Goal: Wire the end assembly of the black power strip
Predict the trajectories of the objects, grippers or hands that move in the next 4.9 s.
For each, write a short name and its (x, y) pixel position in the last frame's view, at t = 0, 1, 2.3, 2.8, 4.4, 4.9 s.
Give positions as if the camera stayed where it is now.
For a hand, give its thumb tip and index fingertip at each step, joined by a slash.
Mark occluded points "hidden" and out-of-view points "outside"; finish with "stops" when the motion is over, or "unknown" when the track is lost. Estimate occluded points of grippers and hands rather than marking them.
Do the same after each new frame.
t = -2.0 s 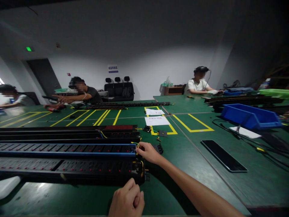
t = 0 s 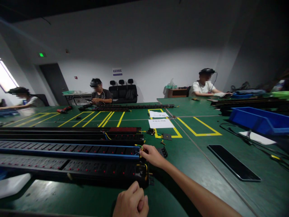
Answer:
left hand: (140, 195)/(139, 208) (140, 196)/(139, 208) (140, 200)/(143, 206) (152, 205)/(149, 204) unknown
right hand: (141, 152)/(141, 155) (141, 152)/(141, 155) (140, 153)/(142, 157) (140, 157)/(143, 159) (141, 152)/(142, 154) (141, 153)/(141, 148)

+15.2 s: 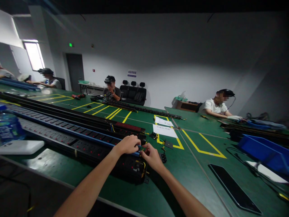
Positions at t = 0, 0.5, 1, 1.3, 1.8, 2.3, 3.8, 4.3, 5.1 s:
right hand: (142, 152)/(142, 149) (142, 152)/(143, 149) (142, 152)/(143, 149) (142, 152)/(143, 149) (146, 145)/(144, 148) (145, 146)/(142, 147) stops

